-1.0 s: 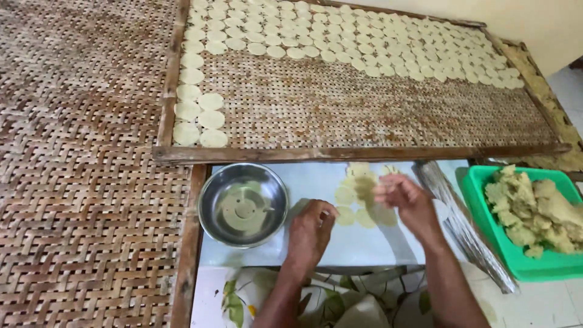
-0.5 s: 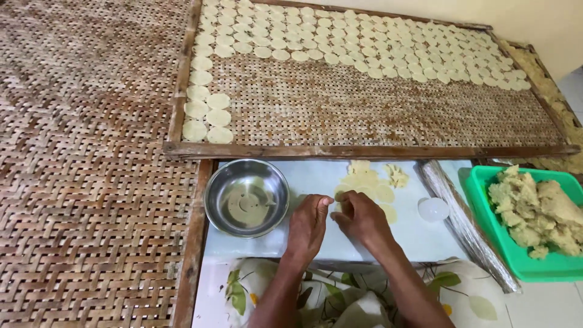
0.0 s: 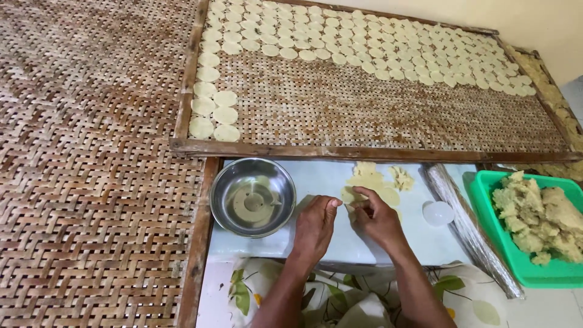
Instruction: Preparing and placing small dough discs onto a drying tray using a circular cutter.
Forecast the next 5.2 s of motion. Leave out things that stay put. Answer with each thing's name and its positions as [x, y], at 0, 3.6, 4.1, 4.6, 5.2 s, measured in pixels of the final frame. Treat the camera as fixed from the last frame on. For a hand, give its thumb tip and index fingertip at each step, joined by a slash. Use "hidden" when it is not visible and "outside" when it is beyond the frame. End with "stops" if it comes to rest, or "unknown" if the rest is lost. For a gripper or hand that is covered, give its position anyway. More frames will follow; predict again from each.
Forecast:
right hand: [356, 213]/[354, 190] [240, 77]/[234, 59] [237, 77]/[228, 59] [256, 82]/[236, 65] [386, 177]/[389, 180]

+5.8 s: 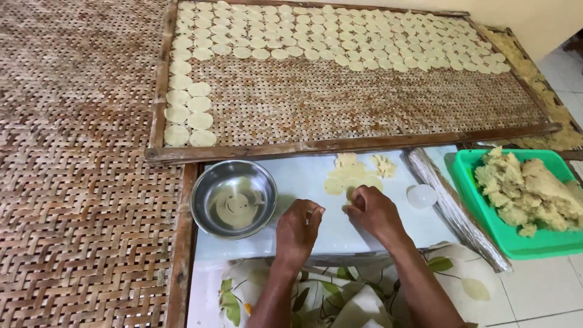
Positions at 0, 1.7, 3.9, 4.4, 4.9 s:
pale dough disc: hidden [288, 93] [199, 66] stops
left hand: [323, 211]/[320, 214] [332, 216]/[333, 217] unknown
right hand: [349, 211]/[353, 200] [301, 89]/[296, 77] [217, 63]/[215, 54] [221, 64]/[209, 55] [261, 81]/[258, 73]

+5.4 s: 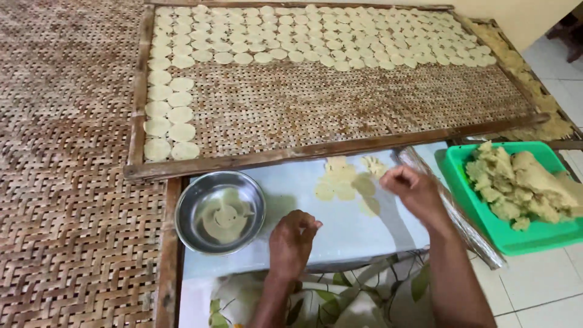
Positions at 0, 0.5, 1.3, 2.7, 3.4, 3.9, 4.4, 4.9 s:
pale dough disc: [370, 207] [372, 208] [374, 210] [188, 54] [187, 59] [192, 68] stops
right hand: [384, 184]/[382, 185] [362, 213]/[369, 206] [384, 204]/[377, 193] [203, 47]/[203, 39] [207, 58]/[201, 47] [213, 58]/[200, 52] [275, 92]/[281, 86] [375, 185]/[372, 185]

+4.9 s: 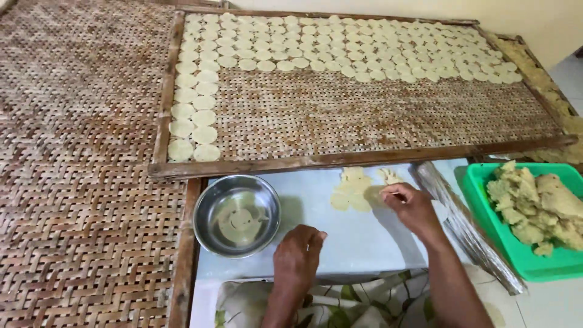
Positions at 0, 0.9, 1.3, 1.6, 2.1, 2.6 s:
left hand: [320, 237]/[317, 243] [316, 240]/[316, 231] stops
right hand: [385, 197]/[382, 196] [385, 201]/[385, 198] [366, 203]/[370, 198] [331, 203]/[341, 203] [344, 199]/[337, 191] [327, 203]/[332, 192]

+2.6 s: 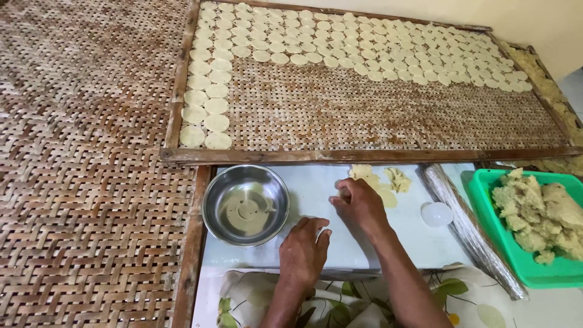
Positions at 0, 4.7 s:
pale dough disc: [344, 194] [243, 57]
right hand: [333, 199]/[338, 188] [257, 53]/[260, 45]

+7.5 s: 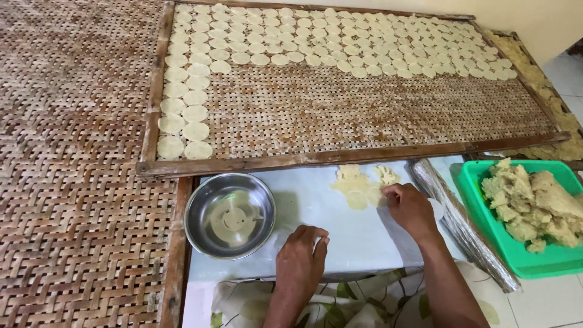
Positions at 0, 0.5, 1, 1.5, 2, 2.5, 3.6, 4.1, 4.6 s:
pale dough disc: [376, 196] [370, 195] [327, 224] [328, 213] [332, 220] [339, 199] [223, 71] stops
left hand: [323, 242]/[323, 239] [324, 238]/[329, 222] [301, 217]/[317, 204] [293, 216]/[306, 196] [306, 218]/[315, 201] [309, 215]/[314, 201] [342, 220]/[345, 207] [341, 221]/[343, 207] [339, 224]/[344, 208]
right hand: [392, 199]/[385, 196] [377, 197]/[377, 185] [347, 236]/[336, 230] [356, 232]/[341, 232] [345, 212]/[336, 192] [347, 195]/[337, 183] [232, 68]/[232, 59] stops

